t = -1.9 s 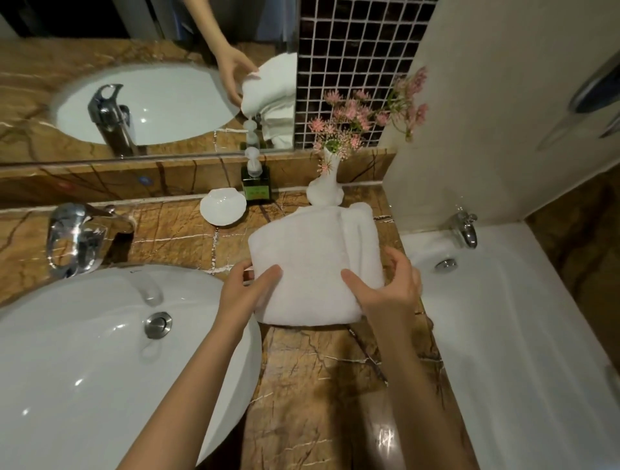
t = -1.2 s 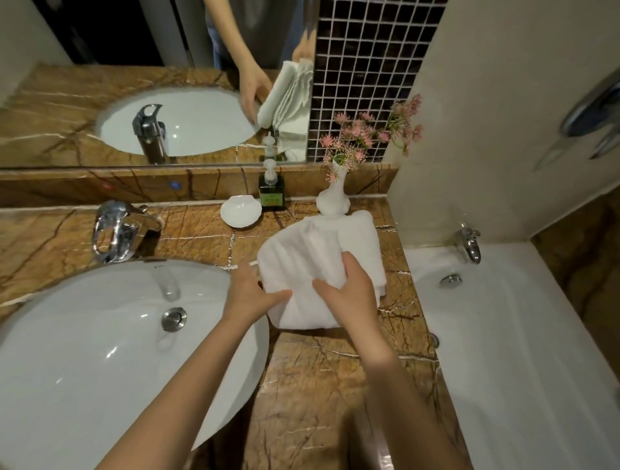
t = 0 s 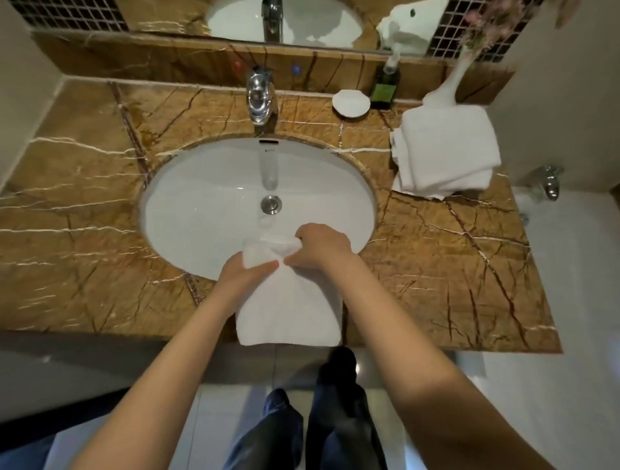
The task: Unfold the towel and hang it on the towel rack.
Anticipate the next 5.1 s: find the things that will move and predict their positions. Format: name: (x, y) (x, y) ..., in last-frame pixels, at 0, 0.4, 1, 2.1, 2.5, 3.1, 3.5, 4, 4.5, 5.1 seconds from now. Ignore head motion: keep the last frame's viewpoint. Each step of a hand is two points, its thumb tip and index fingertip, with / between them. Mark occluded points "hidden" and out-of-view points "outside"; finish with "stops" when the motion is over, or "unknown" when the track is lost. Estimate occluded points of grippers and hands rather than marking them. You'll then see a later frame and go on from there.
white hand towel: (289, 296) (273, 306) (360, 309) (352, 309) (333, 314) (321, 301) (280, 303) (289, 302) (305, 300) (308, 308)
left hand: (278, 261)/(271, 254) (252, 285)/(239, 278) (352, 296)/(356, 278) (272, 294)/(267, 291) (277, 280)/(278, 281) (262, 280)/(262, 278) (201, 293)/(170, 281) (282, 317)/(276, 288) (295, 322)/(308, 290) (291, 317)/(291, 289)
right hand: (288, 257)/(296, 246) (282, 266)/(293, 247) (387, 286)/(382, 271) (263, 276)/(279, 293) (307, 282)/(302, 281) (363, 271)/(353, 274) (345, 271)/(339, 268) (386, 267)/(395, 256) (427, 284)/(453, 270) (391, 312)/(399, 281)

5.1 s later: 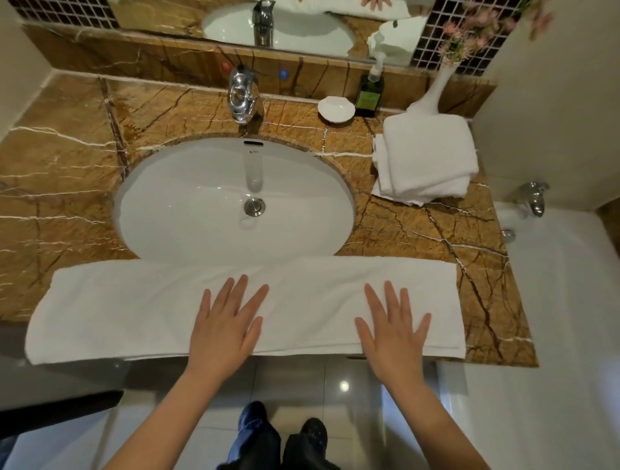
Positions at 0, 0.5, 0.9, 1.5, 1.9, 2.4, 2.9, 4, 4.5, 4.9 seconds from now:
white hand towel: (276, 308) (269, 306) (270, 298) (259, 293) (262, 292) (271, 289) (266, 290) (273, 292) (269, 293) (255, 294)
left hand: (257, 316)/(261, 288) (297, 305)/(299, 276) (286, 296)/(288, 272) (356, 320)/(360, 289) (368, 318)/(368, 299) (352, 317)/(361, 310) (351, 319)/(353, 311) (326, 326)/(316, 319) (327, 326)/(317, 325) (253, 327)/(253, 309)
right hand: (361, 316)/(371, 285) (323, 299)/(331, 269) (312, 294)/(320, 264) (383, 319)/(384, 291) (418, 307)/(418, 306) (435, 320)/(431, 318) (435, 337)/(431, 330) (353, 333)/(349, 324) (355, 333)/(355, 327) (304, 329)/(302, 316)

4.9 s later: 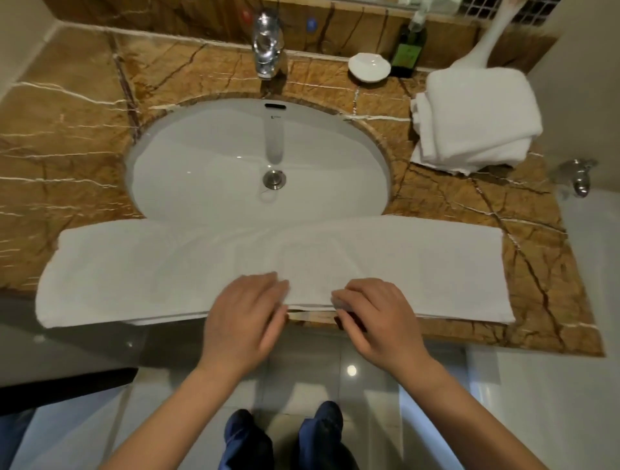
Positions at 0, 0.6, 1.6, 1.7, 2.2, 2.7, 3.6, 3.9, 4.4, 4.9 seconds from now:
white hand towel: (286, 266) (254, 267) (241, 269) (233, 269) (218, 269) (209, 265) (215, 261) (215, 262) (204, 261) (208, 264)
left hand: (285, 303)/(283, 284) (193, 276)/(205, 252) (93, 231)/(91, 219) (91, 228)/(92, 234) (56, 254)/(94, 225) (74, 252)/(76, 220) (59, 225)/(63, 243) (60, 242)/(61, 240) (40, 235)/(42, 232) (101, 215)/(101, 182)
right hand: (341, 307)/(339, 293) (271, 279)/(282, 251) (102, 293)/(104, 258) (108, 286)/(106, 256) (103, 262)/(104, 244) (99, 247)/(93, 221) (110, 290)/(85, 254) (104, 278)/(96, 249) (144, 280)/(135, 268) (142, 237)/(161, 209)

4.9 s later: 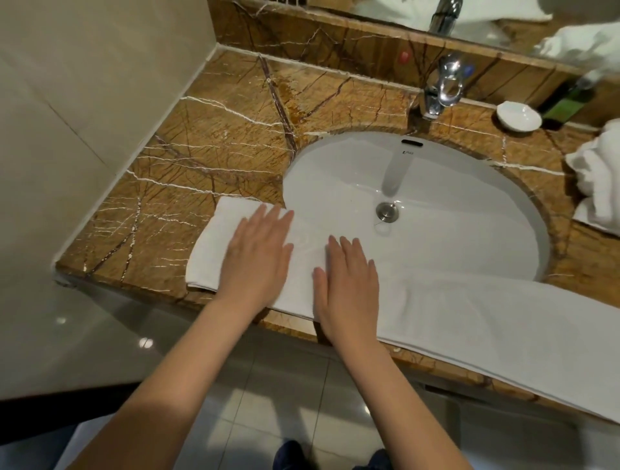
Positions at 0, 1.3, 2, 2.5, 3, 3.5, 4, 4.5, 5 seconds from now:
white hand towel: (392, 305) (400, 311) (421, 319) (436, 321) (400, 315) (402, 317) (394, 314) (405, 304) (458, 286)
left hand: (288, 239)/(288, 206) (387, 292)/(377, 257) (516, 336)/(505, 296) (559, 357)/(546, 320) (551, 364)/(558, 333) (427, 292)/(453, 277) (418, 290)/(426, 267) (426, 273)/(420, 266) (520, 231)/(487, 226)
right hand: (320, 266)/(333, 239) (438, 305)/(434, 273) (539, 337)/(535, 298) (597, 351)/(594, 313) (588, 349)/(595, 321) (465, 371)/(441, 384) (434, 340)/(420, 363) (439, 323)/(436, 334) (606, 305)/(577, 317)

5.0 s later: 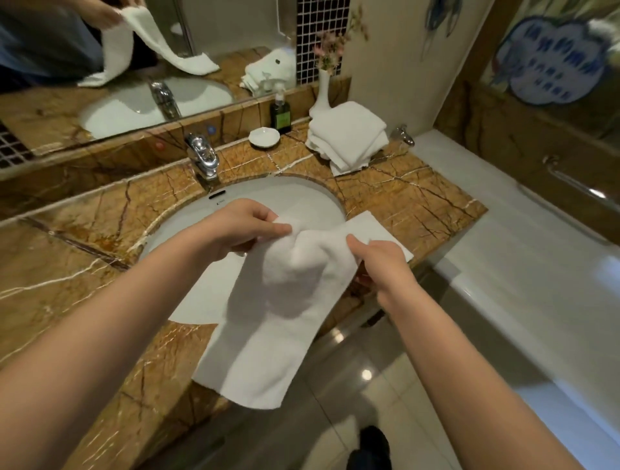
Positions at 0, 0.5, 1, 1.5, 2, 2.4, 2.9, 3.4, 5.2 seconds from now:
white hand towel: (295, 276) (322, 238) (361, 129) (296, 75) outside outside hidden hidden hidden
left hand: (293, 231)/(281, 237) (297, 161)/(298, 169) (297, 2)/(297, 10) outside unknown
right hand: (349, 233)/(351, 242) (365, 156)/(368, 163) (406, 39)/(394, 34) outside outside unknown

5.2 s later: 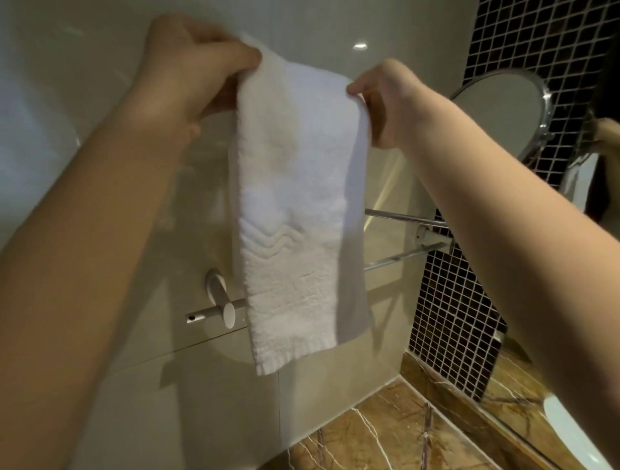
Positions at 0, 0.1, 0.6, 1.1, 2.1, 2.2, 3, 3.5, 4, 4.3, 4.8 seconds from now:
white hand towel: hidden (301, 218) (301, 297) (292, 343) (289, 363) (290, 362) (290, 357) (291, 361) (288, 359) (289, 362) (291, 365)

